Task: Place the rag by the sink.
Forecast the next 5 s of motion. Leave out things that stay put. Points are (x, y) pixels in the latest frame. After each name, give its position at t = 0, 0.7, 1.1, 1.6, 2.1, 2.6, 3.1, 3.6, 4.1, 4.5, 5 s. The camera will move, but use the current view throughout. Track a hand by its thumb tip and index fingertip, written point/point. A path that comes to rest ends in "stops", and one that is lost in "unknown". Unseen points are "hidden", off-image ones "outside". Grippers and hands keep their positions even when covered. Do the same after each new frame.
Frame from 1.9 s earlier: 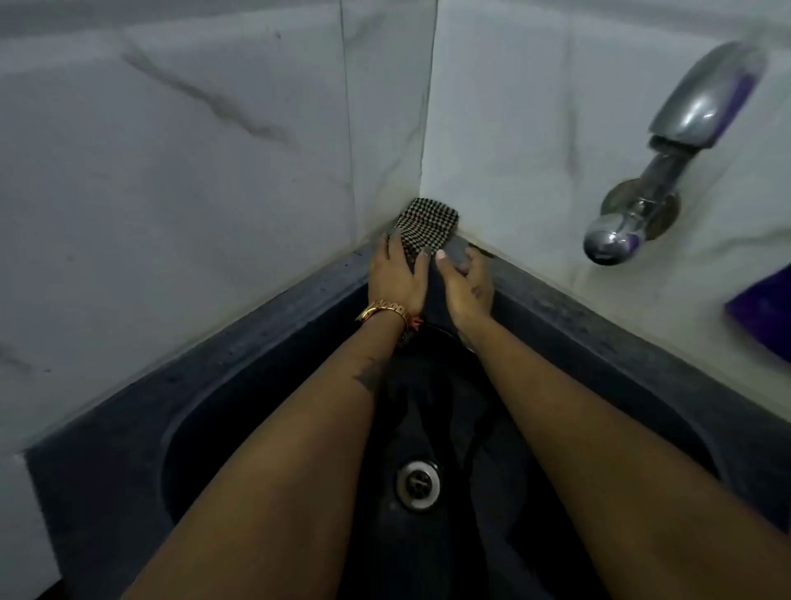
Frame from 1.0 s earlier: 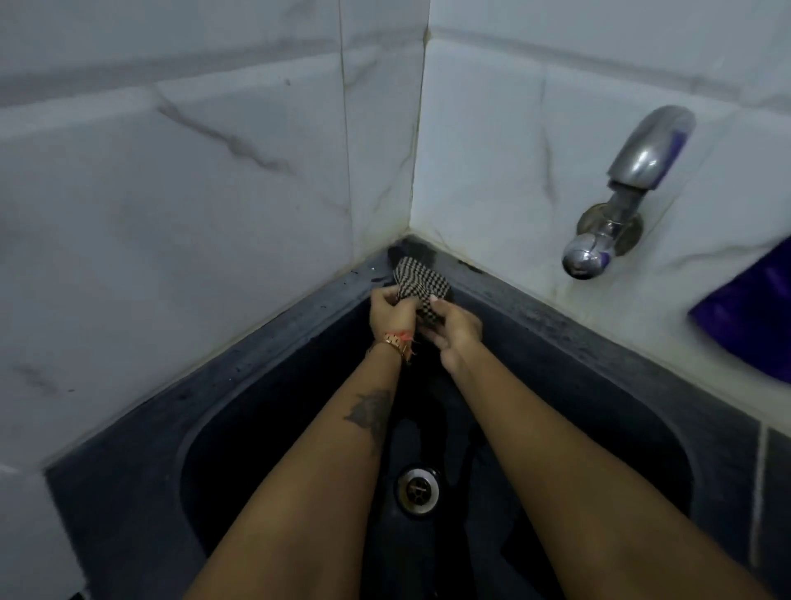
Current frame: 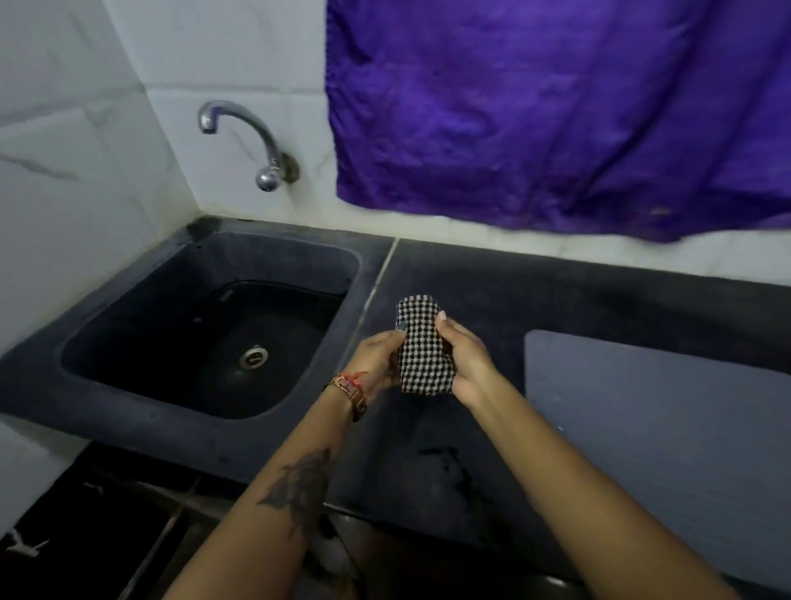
black and white checkered rag: (423, 346) (635, 465) (739, 490) outside (781, 458) outside outside outside (790, 408) (783, 393) (782, 388)
left hand: (406, 332)/(418, 340) (618, 438)/(609, 433) (709, 448)/(711, 452) (520, 380)/(504, 355) (537, 386)/(497, 354) (534, 385)/(489, 356) stops
right hand: (434, 315)/(422, 319) (639, 442)/(616, 435) (706, 469)/(706, 458) outside/(776, 445) (747, 466)/(789, 437) outside outside (782, 410)/outside (778, 388)/(781, 373) (774, 397)/(786, 375) (767, 394)/(790, 373)

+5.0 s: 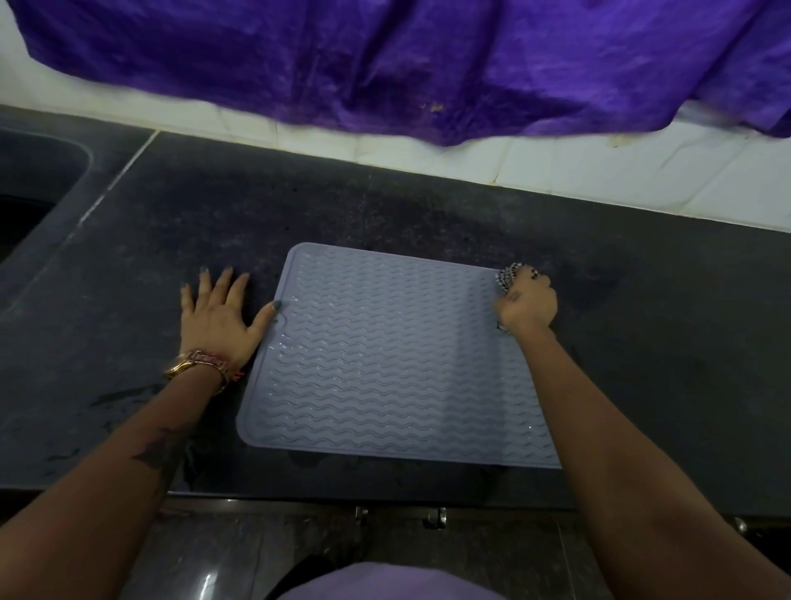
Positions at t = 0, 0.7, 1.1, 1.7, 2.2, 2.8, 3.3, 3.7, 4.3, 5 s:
black and white checkered rag: (509, 287) (492, 274) (439, 276) (404, 258) (363, 260) (330, 231) (306, 249) (304, 260) (299, 276) (300, 305)
left hand: (276, 301)/(242, 274) (274, 299)/(242, 273) (275, 300)/(244, 273) (270, 299)/(243, 273) (269, 303)/(247, 272) (269, 302)/(247, 271) (270, 302)/(248, 272) (269, 303)/(248, 271) (263, 301)/(247, 270) (253, 296)/(247, 271)
right hand: (500, 293)/(522, 273) (489, 272)/(503, 256) (436, 269)/(447, 248) (396, 257)/(416, 240) (361, 272)/(372, 238) (352, 239)/(335, 213) (334, 263)/(306, 230) (330, 269)/(298, 239) (325, 282)/(292, 257) (326, 311)/(295, 288)

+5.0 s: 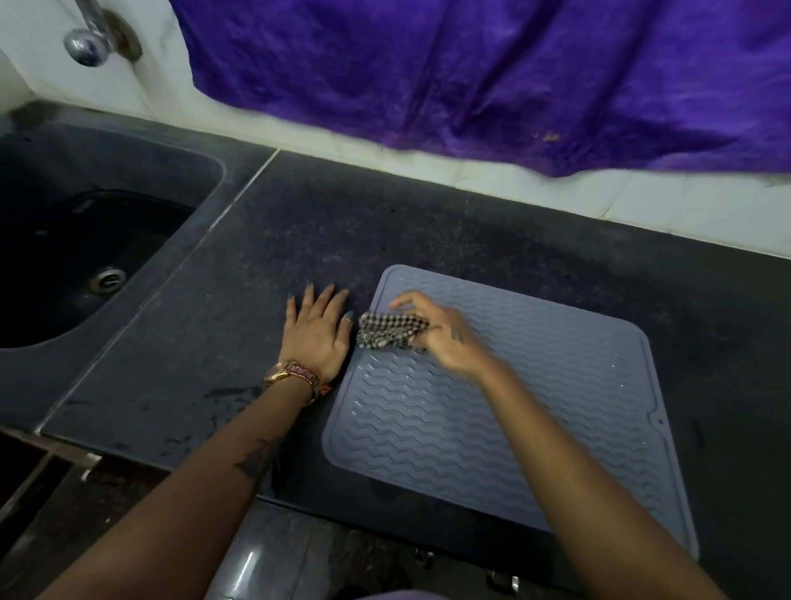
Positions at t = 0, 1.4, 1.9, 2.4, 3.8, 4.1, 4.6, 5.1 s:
black and white checkered rag: (392, 329) (385, 293) (375, 346) (364, 361) (354, 423) (368, 378) (359, 386) (347, 435)
left hand: (348, 314)/(343, 287) (349, 314)/(344, 286) (344, 311)/(345, 281) (345, 311)/(347, 285) (353, 314)/(345, 289) (351, 311)/(346, 289) (356, 318)/(347, 289) (361, 328)/(346, 288)
right hand: (416, 338)/(389, 312) (410, 305)/(386, 277) (409, 352)/(371, 329) (393, 373)/(357, 345) (378, 430)/(340, 412) (393, 379)/(361, 361) (387, 391)/(350, 371) (386, 446)/(337, 421)

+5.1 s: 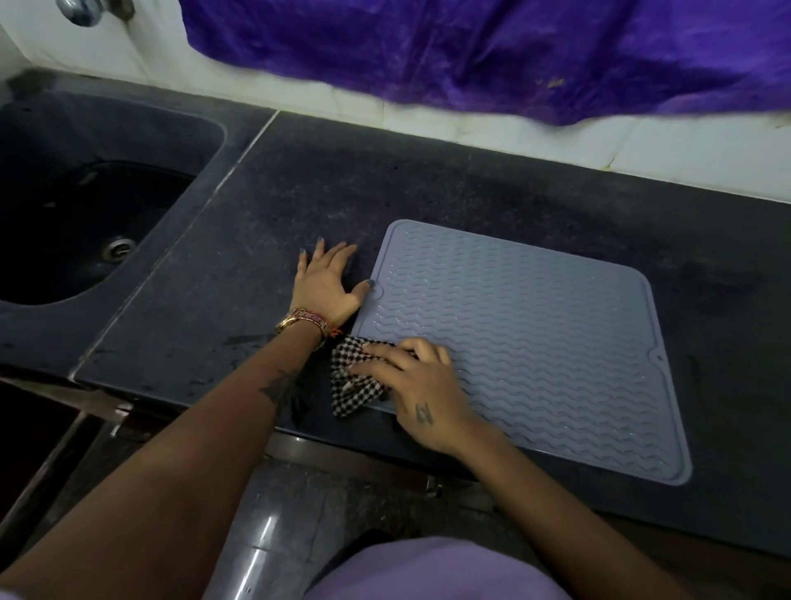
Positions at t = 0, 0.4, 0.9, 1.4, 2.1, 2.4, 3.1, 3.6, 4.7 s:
black and white checkered rag: (360, 374) (364, 403) (396, 425) (451, 391) (425, 408) (529, 388) (443, 385) (437, 393) (518, 371)
right hand: (396, 384)/(349, 361) (398, 407)/(353, 391) (431, 433)/(388, 412) (477, 403)/(448, 370) (451, 403)/(420, 376) (535, 370)/(521, 353) (434, 375)/(442, 321) (439, 404)/(427, 368) (536, 384)/(508, 351)

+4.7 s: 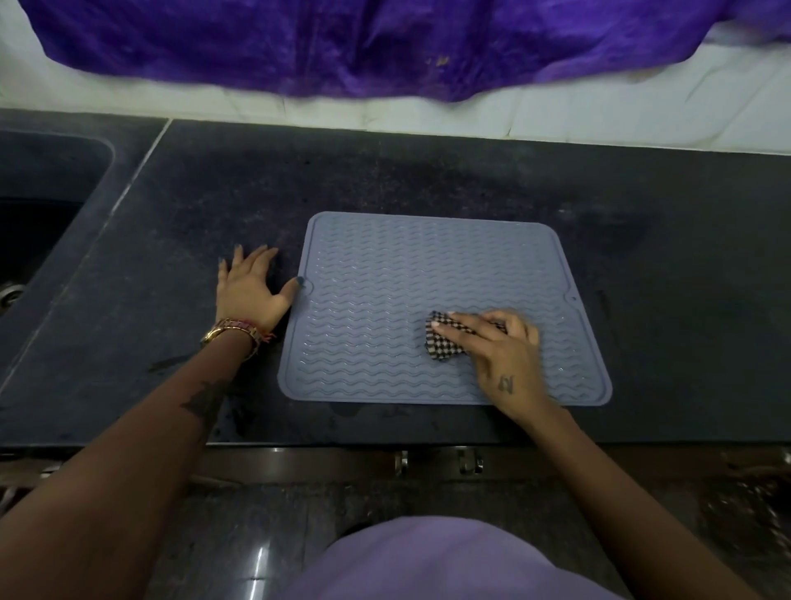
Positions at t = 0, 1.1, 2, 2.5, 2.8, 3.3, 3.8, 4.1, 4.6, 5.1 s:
black and white checkered rag: (454, 335) (459, 387) (489, 337) (494, 297) (516, 305) (519, 330) (515, 371) (521, 386) (548, 364) (583, 302)
right hand: (472, 343)/(440, 319) (488, 399)/(451, 370) (512, 345)/(483, 320) (516, 312)/(490, 284) (537, 314)/(511, 287) (544, 344)/(516, 314) (542, 391)/(509, 358) (551, 402)/(520, 369) (576, 383)/(545, 351) (587, 318)/(592, 279)

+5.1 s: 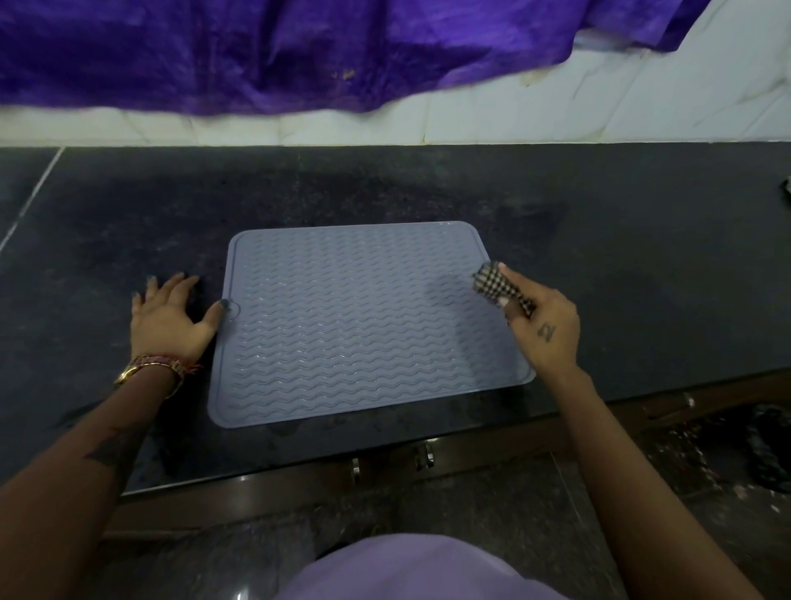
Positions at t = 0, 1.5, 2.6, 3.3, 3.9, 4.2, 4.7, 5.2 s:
black and white checkered rag: (501, 289) (491, 302) (501, 324) (495, 320) (470, 331) (494, 330) (490, 334) (472, 350)
left hand: (224, 303)/(194, 279) (227, 301)/(195, 280) (225, 303)/(191, 280) (227, 304)/(209, 273) (317, 295)/(303, 268) stops
right hand: (506, 304)/(504, 267) (487, 292)/(491, 278) (495, 325)/(509, 307) (490, 306)/(500, 293) (461, 331)/(469, 302) (477, 342)/(509, 310) (479, 340)/(500, 314) (452, 357)/(484, 338)

